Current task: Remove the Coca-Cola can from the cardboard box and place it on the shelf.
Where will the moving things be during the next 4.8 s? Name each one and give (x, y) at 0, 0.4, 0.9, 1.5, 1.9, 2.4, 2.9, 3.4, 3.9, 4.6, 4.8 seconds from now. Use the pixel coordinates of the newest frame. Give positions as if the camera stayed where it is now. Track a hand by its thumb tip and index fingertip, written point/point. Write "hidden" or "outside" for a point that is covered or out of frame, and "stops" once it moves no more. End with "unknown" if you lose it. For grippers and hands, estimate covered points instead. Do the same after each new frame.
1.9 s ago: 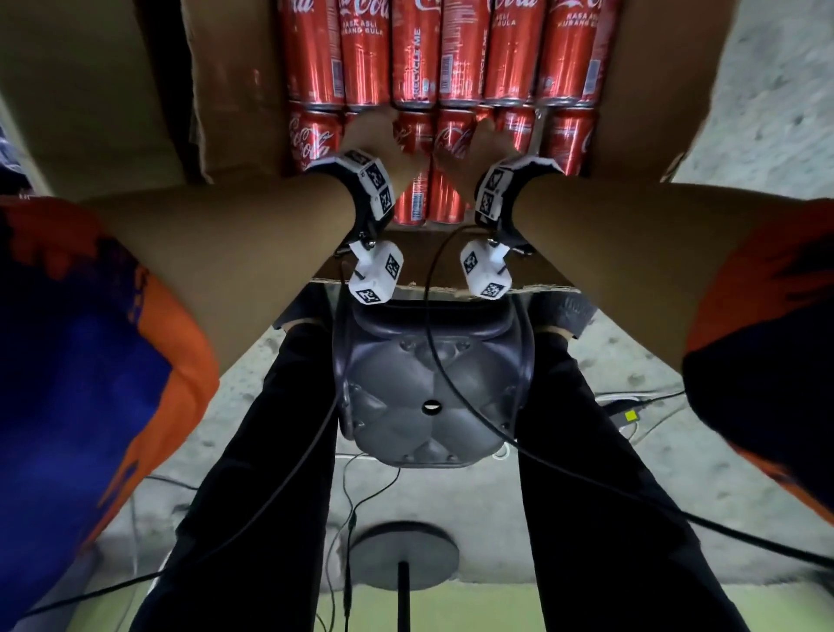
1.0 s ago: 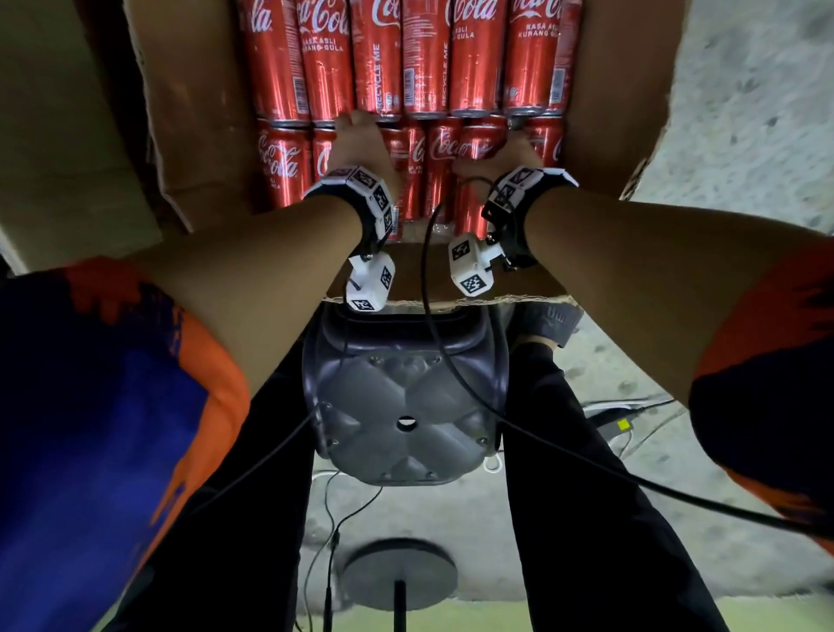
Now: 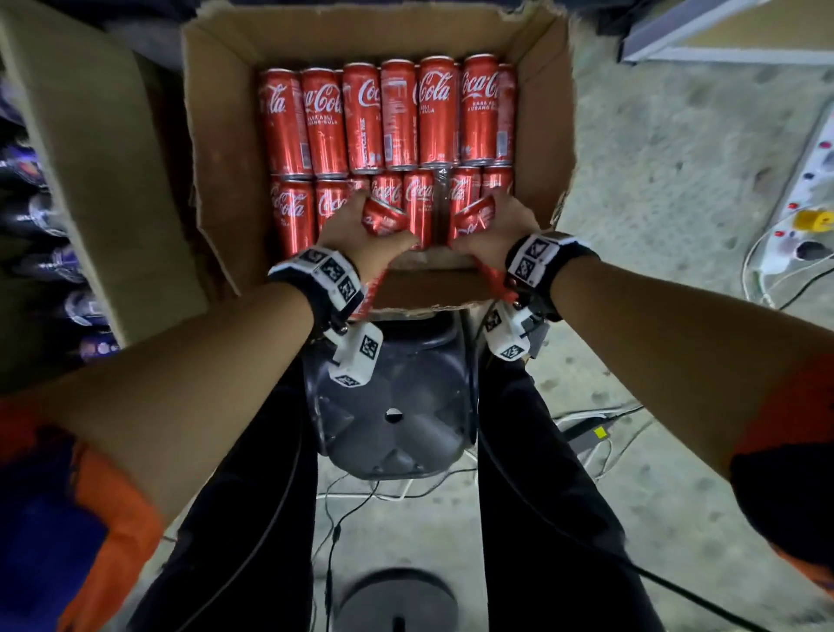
red Coca-Cola can: (378, 241) (347, 334) hidden hidden hidden hidden hidden hidden hidden hidden hidden
red Coca-Cola can: (482, 241) (511, 328) hidden hidden hidden hidden hidden hidden hidden hidden hidden
left hand: (411, 235)/(387, 199) (398, 341)/(371, 313) unknown
right hand: (447, 240)/(478, 197) (456, 332)/(480, 293) unknown

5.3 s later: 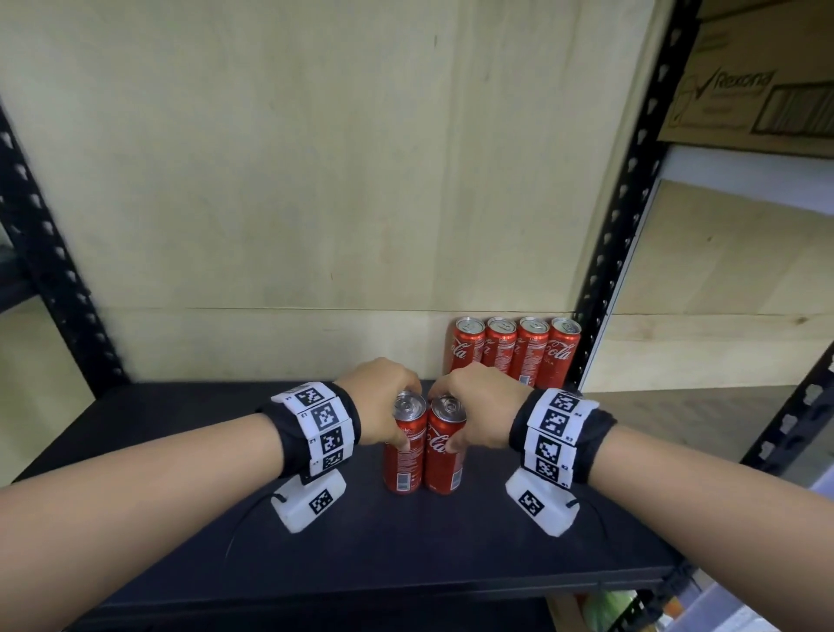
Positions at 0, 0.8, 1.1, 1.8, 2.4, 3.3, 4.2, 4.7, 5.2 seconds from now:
red Coca-Cola can: (407, 443) (411, 378) (409, 364) (406, 362) (406, 361) (404, 356) (404, 356) hidden hidden
red Coca-Cola can: (444, 443) (440, 374) (436, 364) (433, 358) (432, 357) (432, 357) (432, 357) hidden hidden
left hand: (411, 451)/(415, 404) (412, 379)/(416, 350) (410, 364)/(415, 337) (407, 347)/(412, 323) (408, 341)/(414, 321) (324, 370)/(295, 327) outside outside outside
right hand: (446, 449)/(433, 402) (443, 375)/(441, 348) (438, 366)/(430, 337) (440, 342)/(437, 320) (449, 349)/(439, 320) (400, 374)/(417, 342) outside outside outside

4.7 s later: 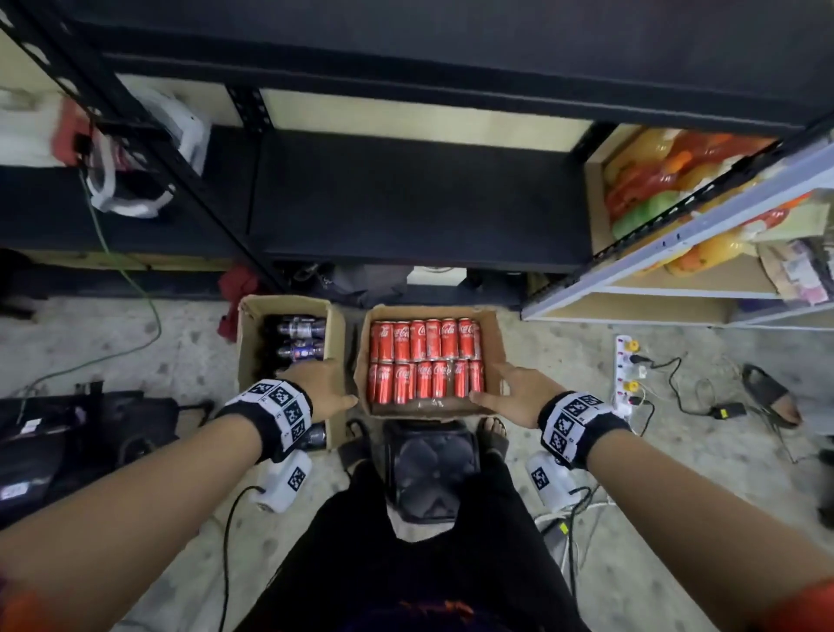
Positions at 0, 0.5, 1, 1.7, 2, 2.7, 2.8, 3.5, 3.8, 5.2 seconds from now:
red Coca-Cola can: (383, 383) (383, 383) (383, 383) (383, 383) (385, 381) (388, 385) (390, 385) (403, 402) (415, 408) (447, 212)
red Coca-Cola can: (403, 383) (403, 383) (403, 383) (403, 383) (402, 380) (412, 379) (418, 379) (457, 388) (473, 393) (804, 249)
left hand: (362, 396)/(339, 380) (395, 432)/(368, 434) (391, 407)/(383, 403) (395, 372)/(389, 369) (401, 367)/(386, 369) (398, 374)/(391, 370) (403, 374)/(395, 365) (422, 389)/(415, 376) (441, 398)/(433, 384) (554, 187)/(497, 134)
right hand: (469, 392)/(492, 360) (482, 421)/(492, 411) (467, 416)/(473, 415) (412, 384)/(420, 375) (402, 377)/(410, 380) (407, 377)/(411, 371) (410, 376)/(413, 370) (443, 390)/(448, 374) (457, 392)/(459, 380) (765, 224)/(779, 186)

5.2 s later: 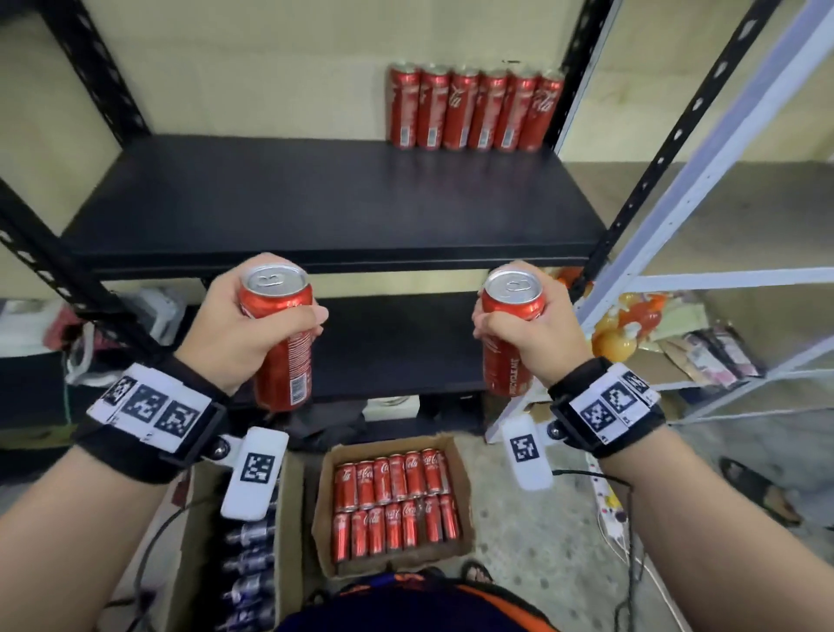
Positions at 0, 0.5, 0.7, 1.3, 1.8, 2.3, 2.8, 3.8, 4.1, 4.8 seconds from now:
red Coca-Cola can: (280, 339) (199, 246) (234, 210) (345, 185) (354, 192) (356, 194) (366, 184) (351, 129) (349, 119) (350, 114)
red Coca-Cola can: (509, 332) (416, 232) (415, 191) (414, 186) (417, 187) (417, 191) (402, 186) (380, 128) (374, 118) (374, 115)
left hand: (323, 316)/(305, 293) (227, 214)/(217, 200) (266, 181)/(251, 165) (372, 166)/(358, 144) (380, 178)/(360, 151) (362, 188)/(372, 145) (370, 179)/(380, 143) (349, 116)/(354, 86) (347, 109)/(349, 79) (347, 93)/(359, 49)
right hand: (478, 321)/(487, 300) (373, 212)/(389, 189) (375, 171)/(389, 155) (392, 172)/(397, 155) (401, 177)/(406, 145) (424, 182)/(392, 135) (407, 180)/(386, 139) (380, 115)/(373, 83) (380, 107)/(374, 75) (385, 105)/(378, 70)

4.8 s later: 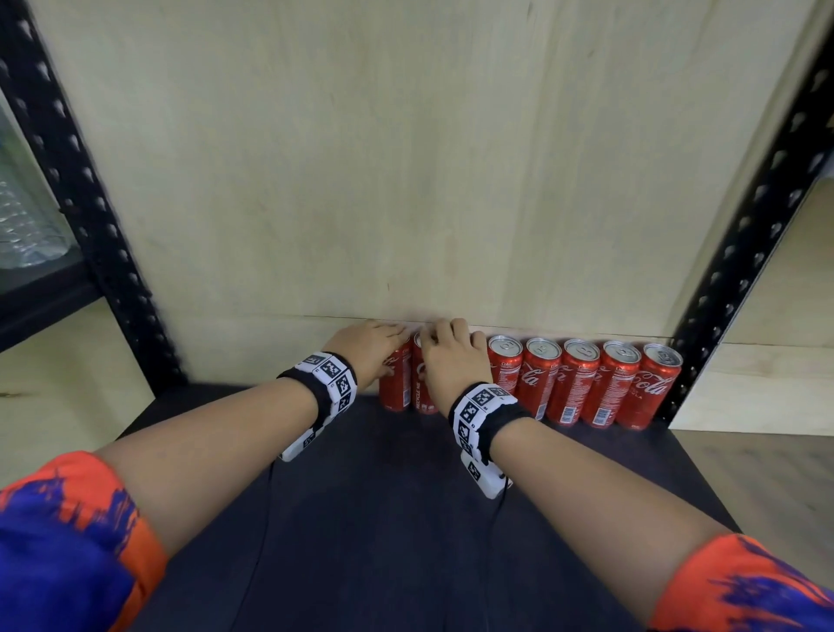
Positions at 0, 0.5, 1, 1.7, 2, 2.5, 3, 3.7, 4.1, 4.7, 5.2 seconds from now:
left hand: (392, 366)/(412, 319) (398, 380)/(397, 334) (283, 436)/(269, 379) outside outside outside outside outside outside outside outside
right hand: (437, 381)/(432, 340) (409, 383)/(421, 343) (355, 463)/(392, 392) outside outside outside outside outside outside outside outside

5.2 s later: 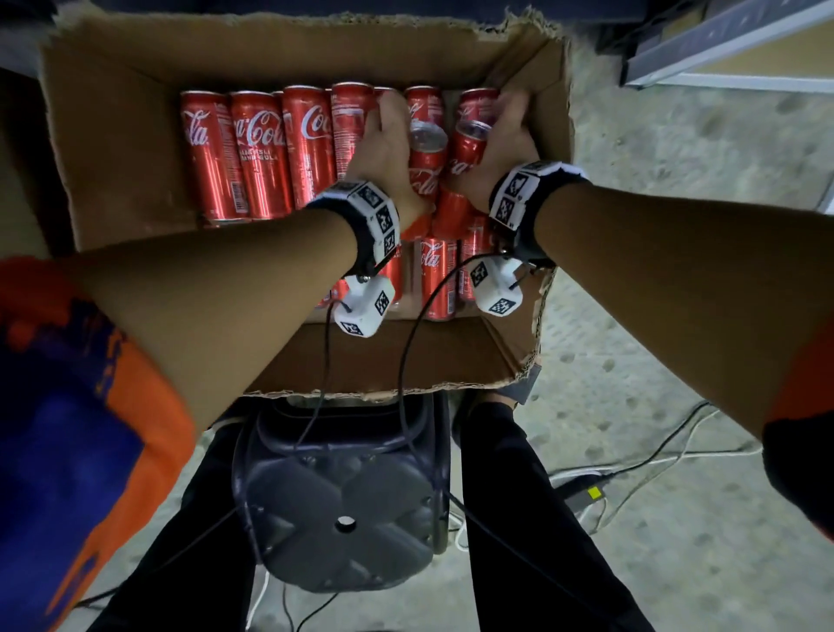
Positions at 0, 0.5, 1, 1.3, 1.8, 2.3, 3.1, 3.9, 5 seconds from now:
red Coca-Cola can: (422, 176) (378, 240) (242, 353) (146, 568) hidden hidden hidden hidden hidden
red Coca-Cola can: (463, 176) (461, 203) (505, 331) (505, 483) hidden hidden hidden hidden hidden
left hand: (434, 204)/(400, 118) (404, 248)/(373, 186) (284, 342)/(250, 253) (195, 536)/(133, 412) unknown
right hand: (445, 164)/(501, 111) (424, 214)/(464, 158) (459, 327)/(498, 260) (426, 515)/(477, 356) unknown

